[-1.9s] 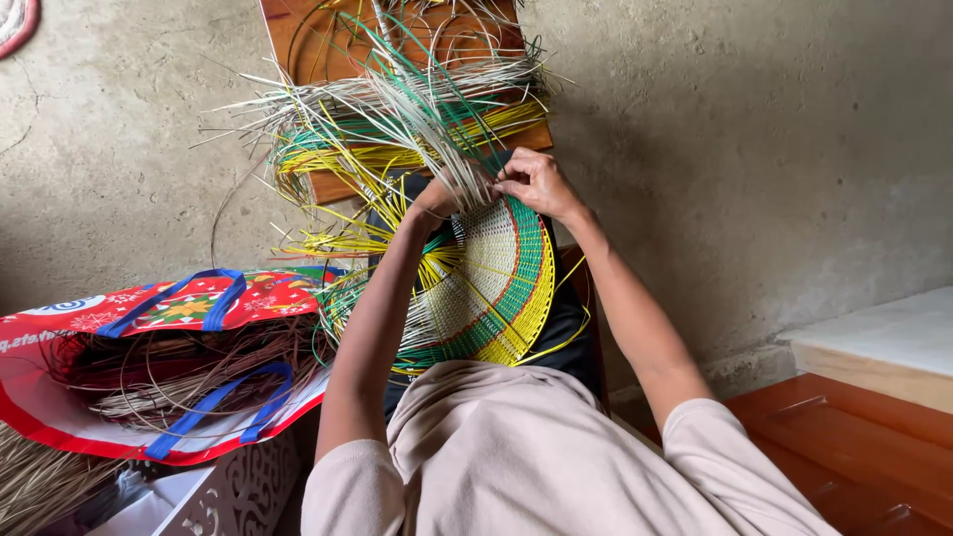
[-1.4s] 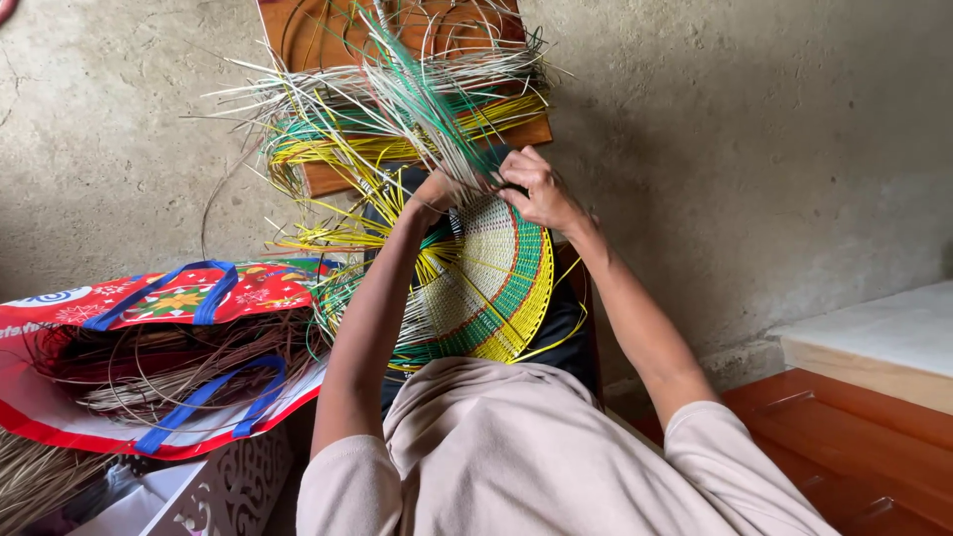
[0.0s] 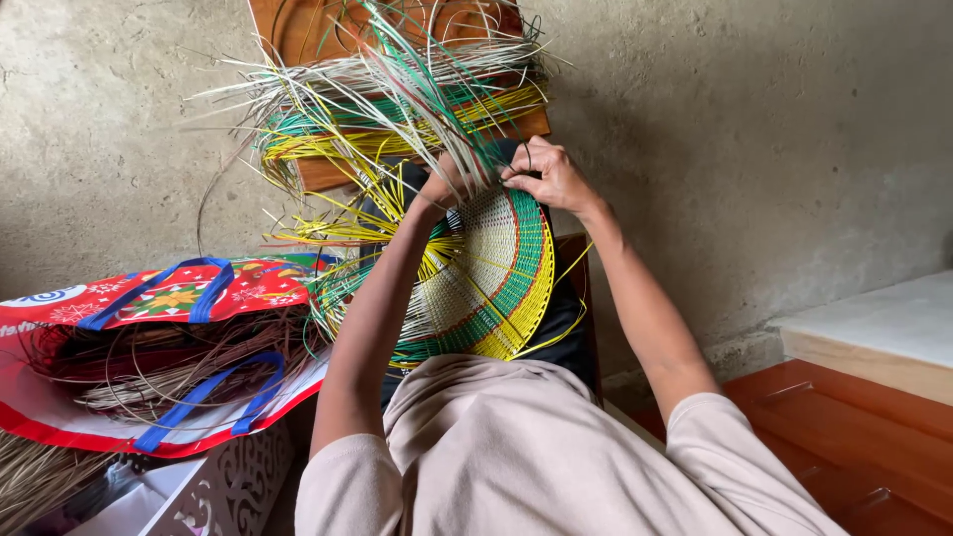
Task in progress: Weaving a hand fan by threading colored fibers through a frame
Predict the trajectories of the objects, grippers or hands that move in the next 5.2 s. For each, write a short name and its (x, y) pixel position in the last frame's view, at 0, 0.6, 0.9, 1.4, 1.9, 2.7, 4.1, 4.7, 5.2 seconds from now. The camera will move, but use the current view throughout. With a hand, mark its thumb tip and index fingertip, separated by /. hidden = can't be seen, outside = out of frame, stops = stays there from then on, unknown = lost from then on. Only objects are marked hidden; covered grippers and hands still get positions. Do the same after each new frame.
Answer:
left hand: (502, 178)/(493, 174) (507, 180)/(503, 174) (506, 176)/(501, 167) (511, 176)/(503, 166) (502, 169)/(497, 163) (491, 166)/(481, 162) (499, 129)/(492, 134) (459, 105)/(457, 113) (463, 107)/(463, 110)
right hand: (502, 180)/(504, 180) (505, 169)/(505, 162) (497, 161)/(502, 156) (510, 176)/(518, 173) (507, 179)/(511, 170) (488, 184)/(511, 135) (514, 181)/(512, 180) (560, 262)/(568, 246) (609, 201)/(591, 232)

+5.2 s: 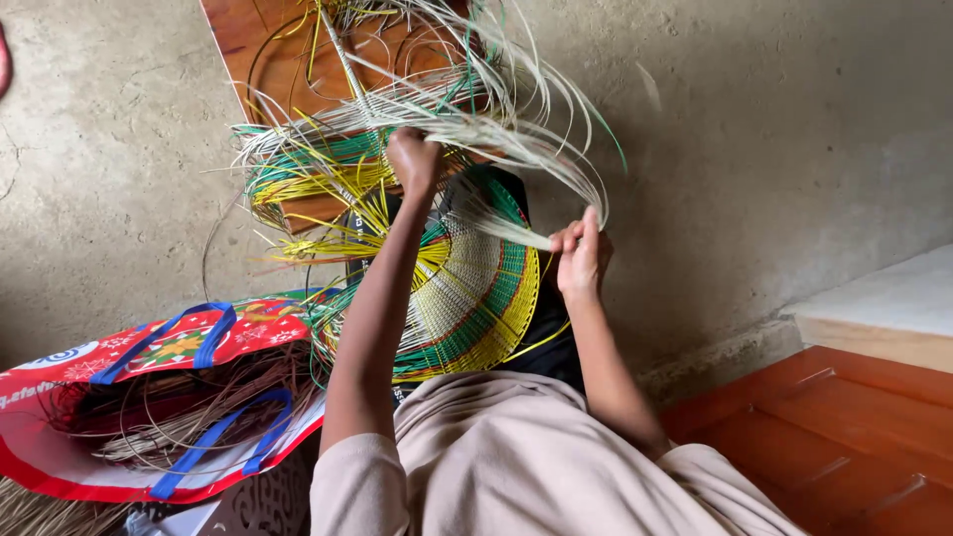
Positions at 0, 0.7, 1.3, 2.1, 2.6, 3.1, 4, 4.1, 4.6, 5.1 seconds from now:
partly woven yellow, green and white hand fan: (454, 275) (459, 278) (462, 278) (450, 275) (444, 281) (432, 271) (465, 280) (471, 292) (464, 299) (457, 293)
left hand: (438, 131)/(439, 135) (432, 123)/(428, 130) (421, 118)/(420, 126) (252, 18)/(261, 45) (363, 157)/(348, 193) (365, 189)/(343, 188) (391, 194)/(370, 204) (402, 210)/(384, 217) (506, 208)/(498, 196) (524, 197)/(514, 186)
right hand: (587, 208)/(572, 241) (606, 240)/(596, 269) (622, 255)/(611, 277) (634, 273)/(622, 293) (623, 254)/(644, 243) (503, 180)/(500, 171) (557, 190)/(544, 191) (554, 206)/(545, 210) (544, 211)/(532, 205) (534, 204)/(525, 205)

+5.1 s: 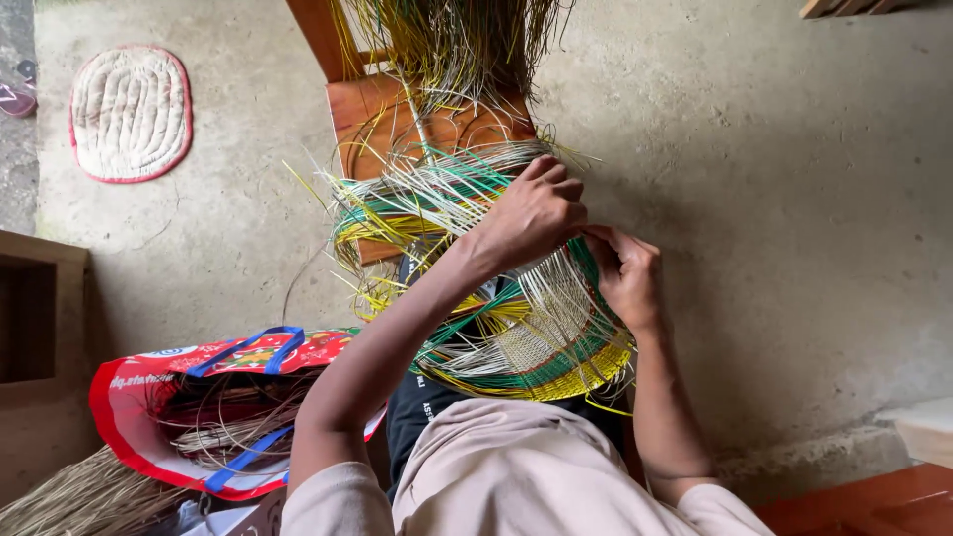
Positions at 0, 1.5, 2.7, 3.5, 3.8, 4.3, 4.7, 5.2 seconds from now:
partly woven yellow, green and white hand fan: (514, 313) (529, 313) (540, 312) (535, 317) stops
left hand: (582, 234)/(573, 224) (572, 213)/(576, 197) (588, 238)/(588, 234) (571, 239)/(561, 238) (574, 236)/(574, 223) (585, 238)/(589, 235) (561, 251)/(559, 226) (572, 230)/(569, 222)
right hand: (590, 236)/(582, 236) (586, 222)/(586, 241) (611, 228)/(618, 248) (606, 256)/(599, 251) (592, 232)/(587, 250) (755, 133)/(742, 152) (499, 327)/(491, 309) (608, 216)/(587, 216)

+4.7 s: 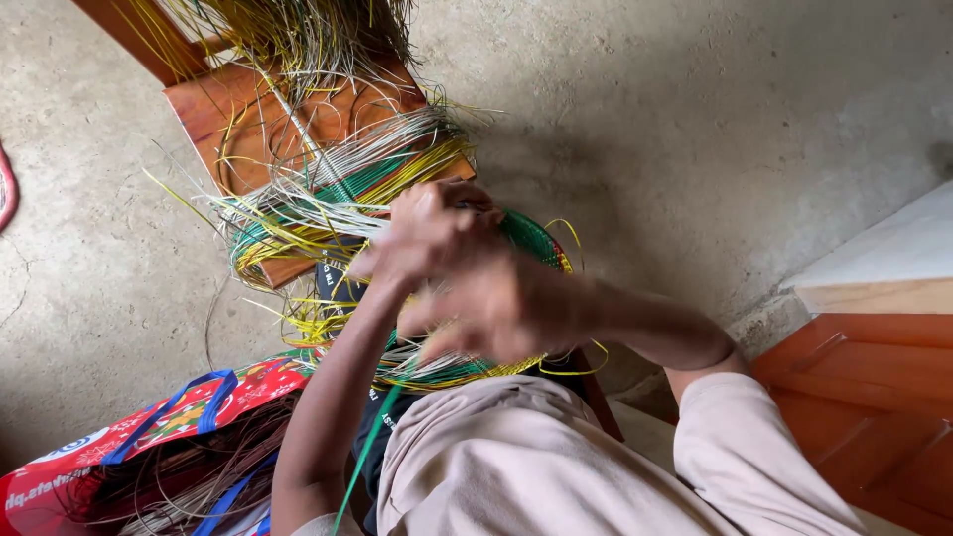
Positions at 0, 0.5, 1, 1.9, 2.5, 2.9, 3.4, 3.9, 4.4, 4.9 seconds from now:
left hand: (471, 230)/(463, 204) (479, 204)/(473, 197) (470, 209)/(472, 182) (507, 211)/(501, 206) (492, 235)/(488, 235) (452, 286)/(459, 289) (443, 283)/(453, 292) (443, 284)/(452, 294) (437, 294)/(441, 303) (364, 387)/(377, 392)
right hand: (416, 337)/(402, 321) (511, 181)/(492, 185) (430, 293)/(412, 280) (485, 102)/(489, 110) (516, 196)/(506, 202) (506, 216)/(502, 215) (500, 219)/(501, 221) (503, 215)/(507, 221) (514, 222)/(524, 227) (516, 217)/(519, 223)

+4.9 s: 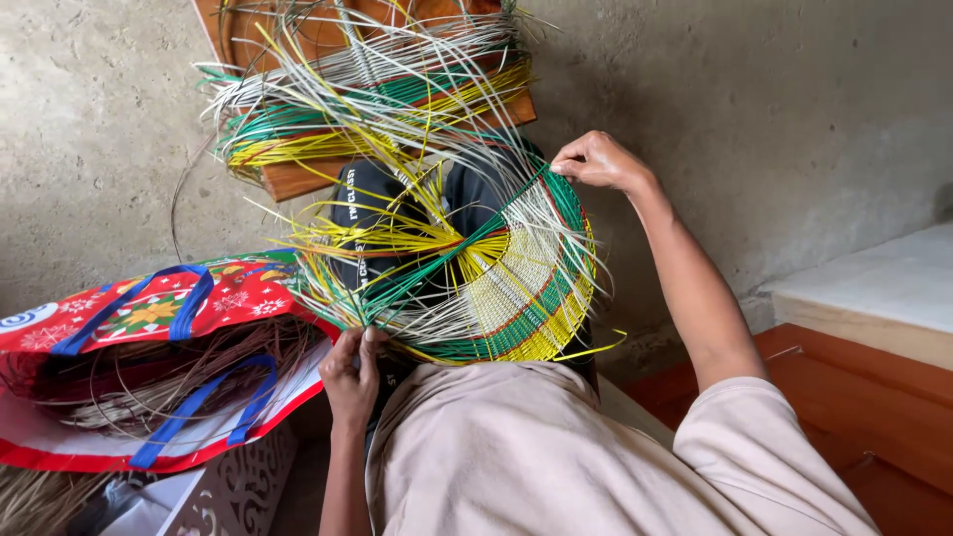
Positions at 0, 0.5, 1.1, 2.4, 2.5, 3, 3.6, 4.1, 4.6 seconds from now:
partly woven yellow, green and white hand fan: (484, 264) (482, 252) (470, 259) (473, 258) (471, 257) (468, 256) (457, 269) (467, 260) (470, 255)
left hand: (369, 331)/(382, 337) (365, 336)/(382, 345) (342, 343)/(362, 347) (388, 333)/(383, 324) (388, 335)/(383, 326) (386, 338)/(376, 326) (369, 330)/(372, 334) (352, 318)/(352, 324) (373, 314)/(374, 316)
right hand: (557, 170)/(559, 177) (435, 289)/(425, 296) (391, 361)/(396, 350) (398, 333)/(403, 339) (399, 332)/(403, 341) (404, 325)/(407, 335) (361, 362)/(345, 360) (373, 340)/(367, 343) (380, 319)/(362, 319)

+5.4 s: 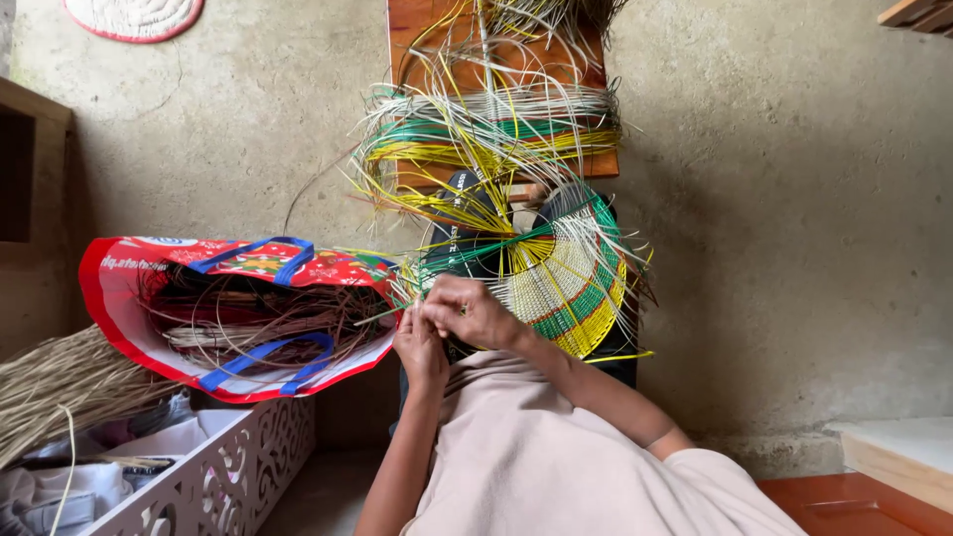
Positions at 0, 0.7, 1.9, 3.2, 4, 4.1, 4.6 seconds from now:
left hand: (416, 301)/(425, 300) (437, 302)/(443, 301) (437, 301)/(437, 291) (469, 303)/(461, 290) stops
right hand: (424, 309)/(429, 322) (439, 301)/(434, 301) (436, 296)/(443, 298) (471, 289)/(483, 298) (454, 291)/(456, 289) (448, 293)/(454, 292) (450, 298)/(452, 285)

